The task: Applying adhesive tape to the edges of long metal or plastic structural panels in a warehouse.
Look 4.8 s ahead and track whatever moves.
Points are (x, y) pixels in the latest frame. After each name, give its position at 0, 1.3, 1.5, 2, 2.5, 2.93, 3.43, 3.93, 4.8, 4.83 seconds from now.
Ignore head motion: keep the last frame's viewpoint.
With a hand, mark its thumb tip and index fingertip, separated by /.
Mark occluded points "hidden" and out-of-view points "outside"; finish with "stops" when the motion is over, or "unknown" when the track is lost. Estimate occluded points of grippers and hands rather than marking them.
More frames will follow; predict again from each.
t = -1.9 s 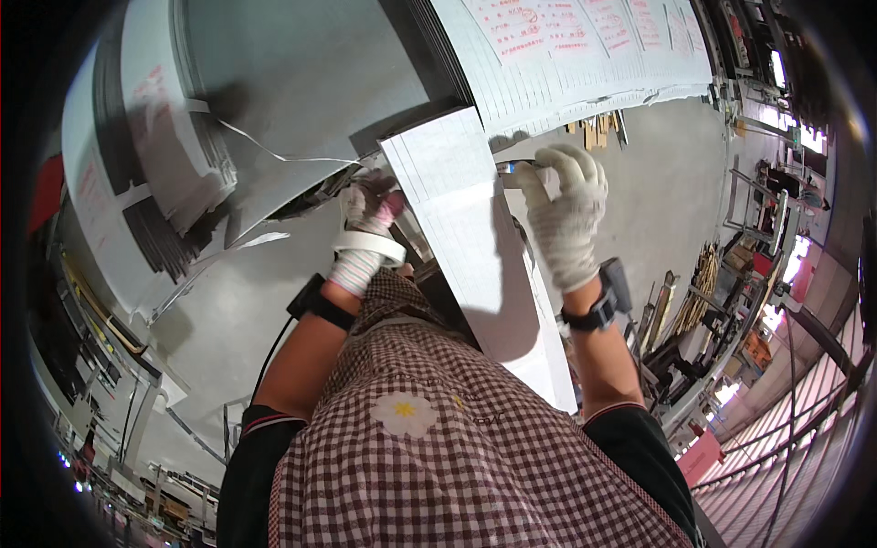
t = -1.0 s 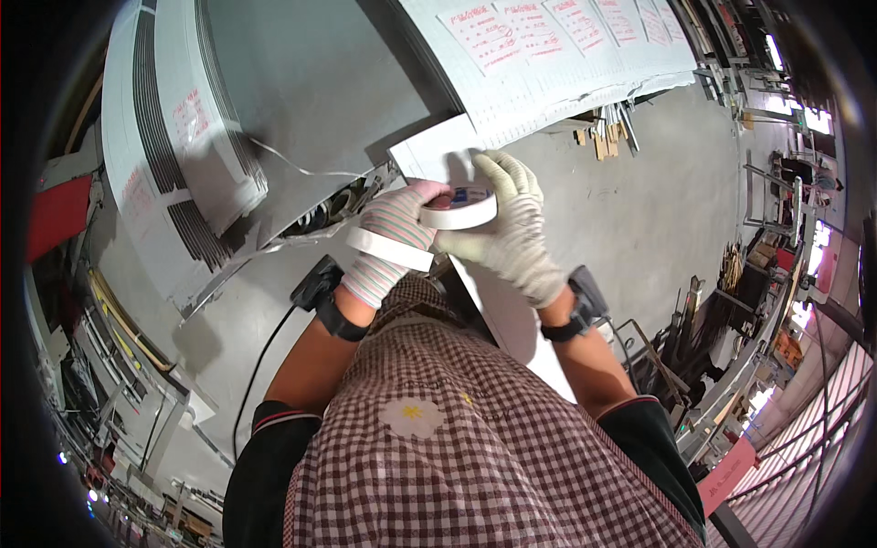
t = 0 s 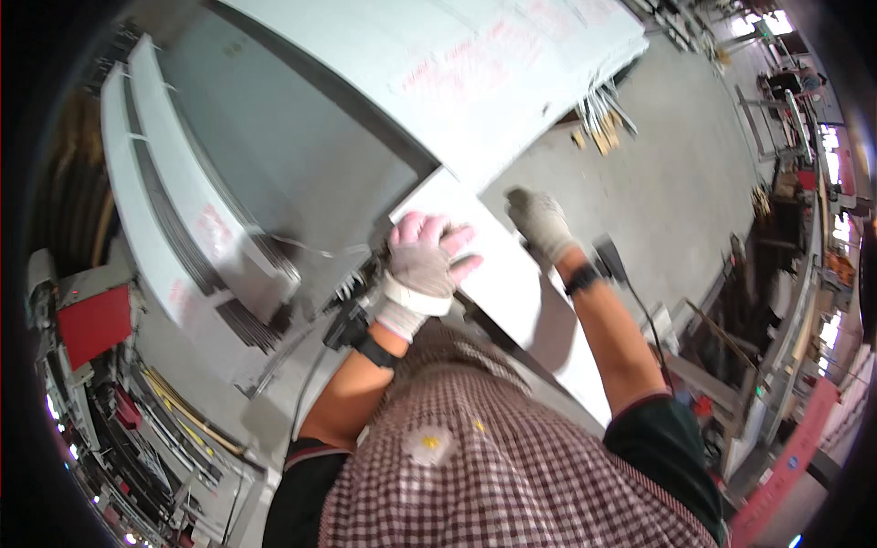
bundle of long white panels: (514, 288) (521, 498) (513, 512) (528, 495) (522, 484) (498, 489) (556, 348) (607, 324) (643, 424) (645, 431)
white tape roll with blue core: hidden hidden (538, 442) (562, 419) (556, 413) (521, 402) hidden hidden hidden hidden
left hand: (476, 266)/(471, 236) (509, 499)/(461, 456) (500, 528)/(481, 511) (509, 523)/(498, 507) (508, 518)/(495, 501) (476, 519)/(463, 491) (582, 474)/(584, 431) (589, 434)/(593, 387) (449, 378)/(452, 366) (450, 381)/(453, 371)
right hand: (513, 210)/(518, 199) (511, 488)/(522, 439) (518, 473)/(510, 452) (529, 441)/(526, 426) (534, 429)/(521, 412) (506, 424)/(494, 402) (761, 452)/(763, 409) (737, 447)/(735, 415) (786, 420)/(798, 390) (778, 431)/(797, 407)

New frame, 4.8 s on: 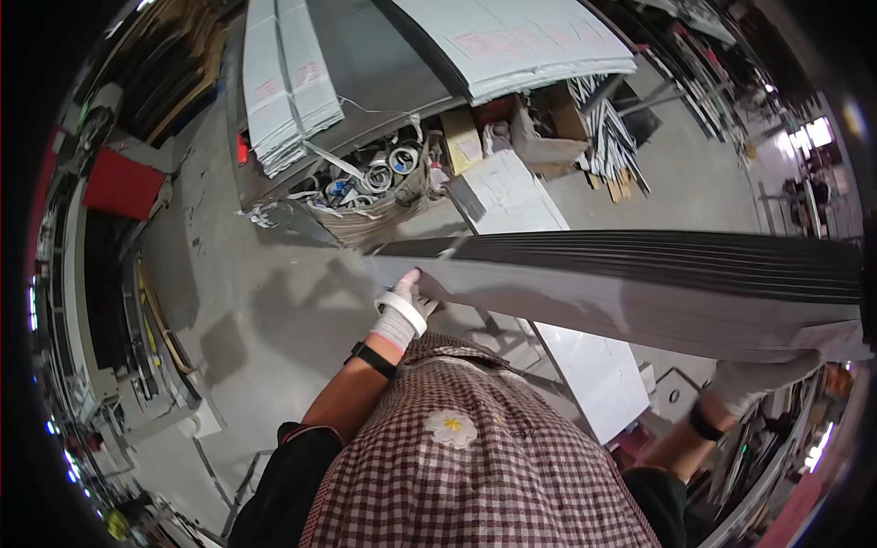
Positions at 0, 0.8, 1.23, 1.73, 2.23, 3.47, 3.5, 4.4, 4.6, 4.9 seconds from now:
bundle of long white panels: (603, 285) (401, 302) (386, 284) (399, 298) (420, 300) (422, 308) (421, 308) (418, 285) (422, 274) (428, 262)
white tape roll with blue core: hidden (433, 247) (433, 228) (446, 246) (470, 252) hidden hidden (469, 256) (474, 245) (490, 259)
left hand: (416, 268)/(423, 271) (414, 353)/(390, 242) (399, 322)/(378, 239) (403, 337)/(384, 265) (427, 331)/(417, 271) (411, 351)/(415, 306) (411, 350)/(415, 305) (401, 317)/(411, 273) (406, 308)/(415, 264) (419, 296)/(425, 252)
right hand: (782, 338)/(799, 334) (395, 348)/(395, 257) (393, 326)/(393, 243) (408, 317)/(414, 256) (425, 315)/(425, 261) (426, 350)/(422, 266) (426, 349)/(422, 264) (406, 332)/(429, 240) (422, 306)/(439, 238) (433, 285)/(457, 245)

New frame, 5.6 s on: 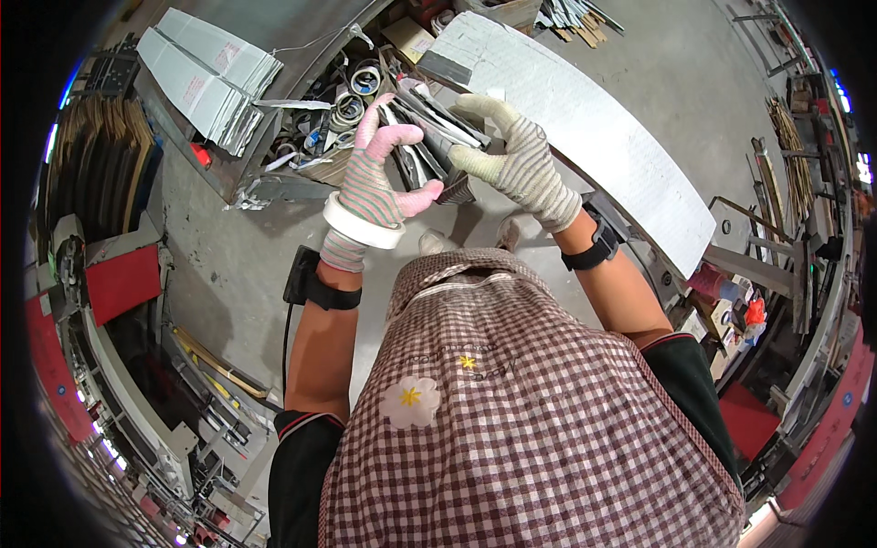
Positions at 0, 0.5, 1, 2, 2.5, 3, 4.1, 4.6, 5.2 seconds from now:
bundle of long white panels: (432, 140) (428, 154) (458, 163) (501, 246) (498, 222) (565, 168) (223, 12) (236, 20) (236, 19)
white tape roll with blue core: (495, 106) (489, 115) (509, 142) (548, 192) (520, 170) hidden (362, 55) hidden hidden
left hand: (434, 186)/(418, 133) (451, 205)/(391, 108) (478, 211)/(396, 147) (485, 254)/(472, 209) (482, 230)/(451, 188) (544, 246)/(535, 232) (342, 20)/(310, 6) (300, 47)/(260, 55) (261, 73)/(227, 77)
right hand: (448, 154)/(455, 101) (431, 174)/(433, 110) (474, 194)/(473, 156) (523, 220)/(518, 206) (496, 214)/(496, 200) (796, 156)/(768, 124) (379, 33)/(366, 39) (615, 120)/(615, 126) (621, 97)/(623, 108)

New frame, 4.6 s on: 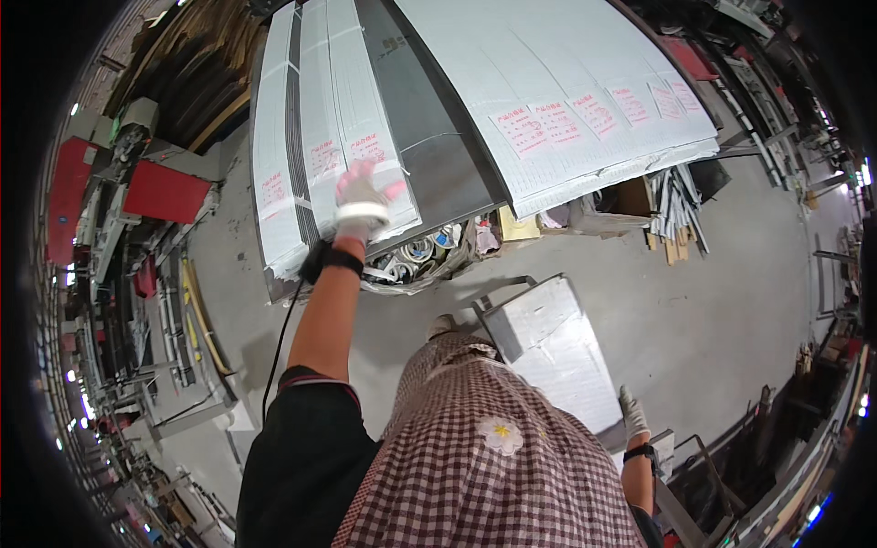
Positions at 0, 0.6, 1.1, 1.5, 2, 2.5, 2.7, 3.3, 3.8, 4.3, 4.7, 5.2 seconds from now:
bundle of long white panels: (480, 75) (480, 75) (480, 75) (480, 75) (480, 75) (488, 99) (482, 97) (491, 129) (526, 178) (530, 172) (530, 172) (537, 189)
white tape roll with blue core: hidden hidden hidden hidden hidden (554, 229) (563, 230) (593, 235) (621, 241) (561, 262) (602, 232) (622, 272)
left hand: (400, 190)/(363, 164) (354, 187)/(323, 166) (342, 182)/(314, 163) (326, 179)/(310, 167) (340, 186)/(335, 177) (529, 180)/(519, 141) (512, 166)/(498, 126) (521, 186)/(472, 174) (555, 246)/(487, 221) (557, 272)/(549, 268) (517, 264)/(514, 259) (556, 263)/(560, 262)
right hand: (622, 394)/(620, 395) (643, 374)/(639, 381) (637, 346)/(635, 349) (639, 345)/(636, 349) (637, 326)/(632, 330) (580, 182)/(559, 190) (569, 180)/(554, 187) (574, 196)/(555, 205) (609, 272)/(619, 217) (559, 299)/(558, 254) (584, 230)/(602, 211) (539, 286)/(572, 229)

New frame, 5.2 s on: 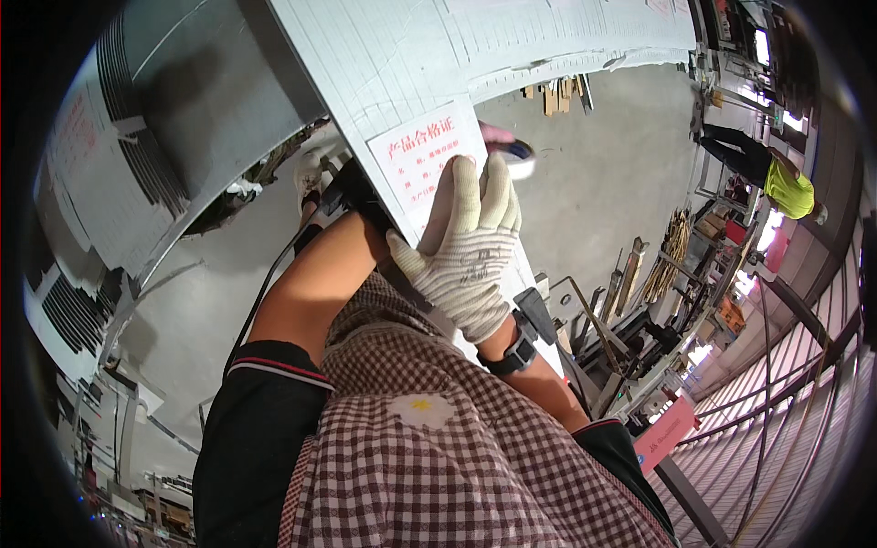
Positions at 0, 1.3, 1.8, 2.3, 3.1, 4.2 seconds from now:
bundle of long white panels: (404, 96) (376, 68) (428, 184) (431, 170) (406, 137) (432, 190)
white tape roll with blue core: (510, 159) hidden (548, 241) (437, 251) hidden (448, 208)
left hand: (417, 147)/(420, 139) (428, 183)/(409, 136) (387, 189)/(339, 151) (384, 244)/(377, 242) (424, 154)/(417, 140) (447, 210)/(450, 157)
right hand: (406, 242)/(464, 158) (476, 128)/(468, 122) (545, 259)/(529, 242) (441, 281)/(423, 230) (393, 215)/(442, 128) (462, 231)/(449, 194)

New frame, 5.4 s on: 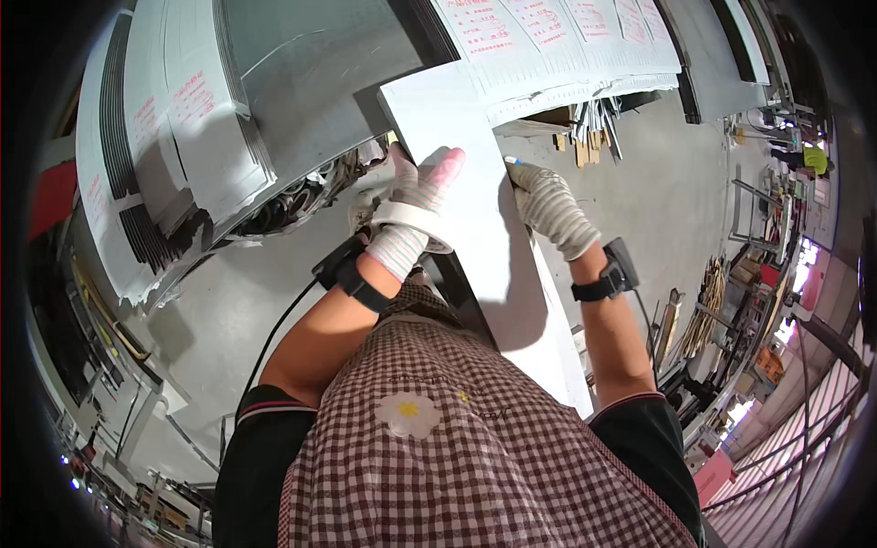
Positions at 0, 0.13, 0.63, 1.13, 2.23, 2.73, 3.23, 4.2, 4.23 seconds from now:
bundle of long white panels: (486, 233) (487, 234) (487, 238) (487, 238) (471, 210) (489, 236) (484, 238) (522, 325) (525, 324)
white tape roll with blue core: (515, 167) (525, 162) (451, 166) (477, 172) (365, 210) (528, 170) (512, 168) (606, 426) (590, 447)
left hand: (431, 147)/(422, 139) (436, 155)/(421, 142) (413, 208)/(395, 171) (361, 202)/(363, 214) (380, 199)/(373, 174) (466, 181)/(471, 140) (461, 190)/(471, 167) (518, 388)/(573, 370) (519, 392)/(576, 372)
right hand: (521, 180)/(507, 171) (532, 170)/(509, 158) (454, 199)/(421, 146) (457, 186)/(458, 181) (431, 205)/(463, 142) (512, 177)/(501, 163) (502, 156)/(492, 156) (602, 428)/(619, 431) (600, 439)/(614, 445)

